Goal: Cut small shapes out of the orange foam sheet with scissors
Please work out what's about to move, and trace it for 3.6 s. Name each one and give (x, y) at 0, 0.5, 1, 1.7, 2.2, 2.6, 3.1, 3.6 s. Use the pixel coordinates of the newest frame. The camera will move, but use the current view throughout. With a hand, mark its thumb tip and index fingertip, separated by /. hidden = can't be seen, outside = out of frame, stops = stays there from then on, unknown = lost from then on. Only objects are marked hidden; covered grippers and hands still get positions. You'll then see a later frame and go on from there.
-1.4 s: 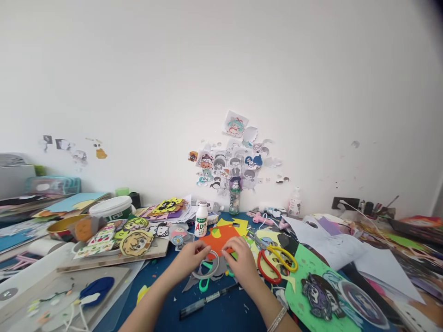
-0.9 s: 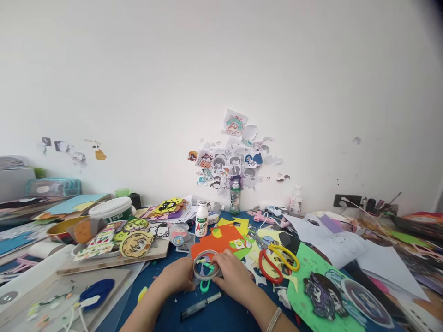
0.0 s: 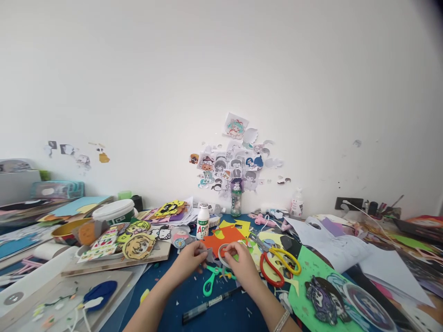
large scissors with red and yellow handles: (272, 258) (272, 258) (272, 258) (272, 258) (272, 258) (272, 258) (271, 253) (249, 247)
small taped foam piece: (209, 253) (215, 255) (218, 254) (220, 252) (221, 250) (206, 239) (201, 235) (205, 237)
left hand: (211, 253)/(206, 255) (221, 255)/(215, 255) (222, 258)/(217, 255) (220, 256)/(219, 248) (226, 255)/(221, 254) (212, 242)/(210, 250) (206, 236)/(202, 247) (210, 239)/(205, 250)
right hand: (229, 255)/(226, 254) (223, 258)/(221, 262) (225, 258)/(223, 263) (227, 253)/(225, 257) (226, 249)/(224, 255) (253, 244)/(251, 244) (271, 253)/(270, 243) (239, 239)/(237, 230)

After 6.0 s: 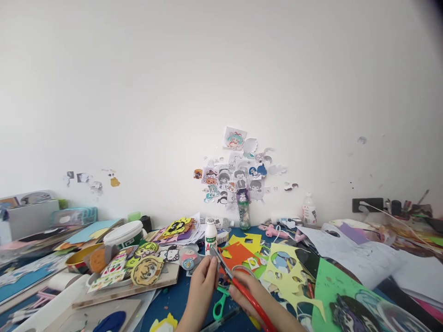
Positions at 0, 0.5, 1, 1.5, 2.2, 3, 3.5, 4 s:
large scissors with red and yellow handles: (237, 285) (237, 283) (231, 283) (228, 283) (228, 290) (228, 288) (226, 286) hidden
left hand: (217, 257)/(215, 274) (221, 258)/(216, 275) (221, 257)/(216, 275) (223, 258)/(218, 275) (219, 258)/(212, 275) (216, 254)/(216, 265) stops
right hand: (225, 289)/(220, 283) (228, 282)/(219, 273) (227, 281)/(219, 274) (228, 280)/(220, 270) (224, 292)/(221, 287) (226, 287)/(218, 278) (225, 286)/(219, 277) unknown

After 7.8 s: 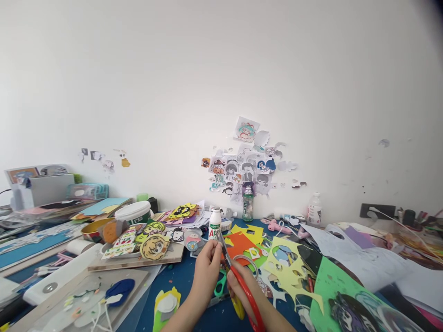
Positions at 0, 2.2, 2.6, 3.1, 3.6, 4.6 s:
large scissors with red and yellow handles: (235, 271) hidden (235, 272) (235, 272) (238, 269) (249, 259)
small taped foam piece: (219, 241) (219, 242) (216, 241) (218, 240) (219, 239) (237, 258)
left hand: (224, 242)/(222, 253) (220, 249)/(217, 259) (217, 245)/(215, 256) (221, 246)/(221, 254) (222, 242)/(222, 250) (238, 259)/(235, 269)

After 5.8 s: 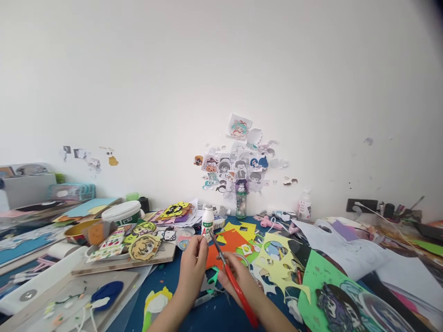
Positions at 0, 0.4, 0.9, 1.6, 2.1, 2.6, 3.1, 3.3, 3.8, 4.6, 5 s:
small taped foam piece: (205, 237) (210, 240) (210, 241) (208, 241) (208, 241) (208, 241) (208, 241) (208, 241) (207, 240) (212, 241) (213, 243)
left hand: (207, 239)/(208, 248) (212, 243)/(213, 253) (213, 243)/(214, 252) (210, 243)/(211, 252) (211, 243)/(211, 252) (210, 243)/(211, 254) (211, 244)/(211, 253) (210, 243)/(211, 252) (210, 242)/(211, 252) (215, 243)/(211, 254) (215, 244)/(210, 255)
right hand: (215, 273)/(216, 257) (215, 273)/(211, 257) (215, 274)/(211, 256) (216, 273)/(210, 263) (215, 274)/(209, 260) (214, 276)/(210, 257) (215, 274)/(209, 257) (214, 274)/(208, 257) (214, 274)/(208, 261) (220, 269)/(213, 263) (219, 270)/(214, 262)

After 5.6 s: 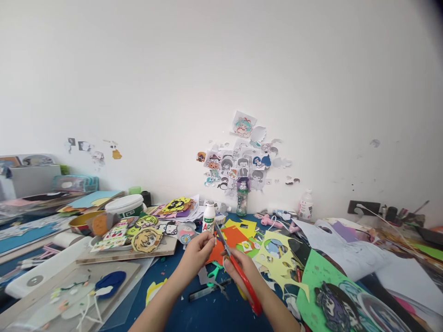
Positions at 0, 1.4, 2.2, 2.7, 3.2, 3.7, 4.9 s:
large scissors with red and yellow handles: (233, 262) (256, 251) stops
small taped foam piece: (213, 236) (224, 249) (227, 253) (226, 255) stops
left hand: (217, 237)/(211, 248) (226, 249)/(224, 260) (226, 259)/(224, 269) (228, 261)/(223, 269) (231, 261)/(223, 270) (228, 255)/(221, 267) (225, 263)/(221, 271)
right hand: (222, 259)/(220, 254) (229, 252)/(224, 255) (230, 256)/(230, 264) (228, 257)/(230, 269) (228, 255)/(230, 269) (230, 260)/(228, 267) (232, 264)/(234, 271)

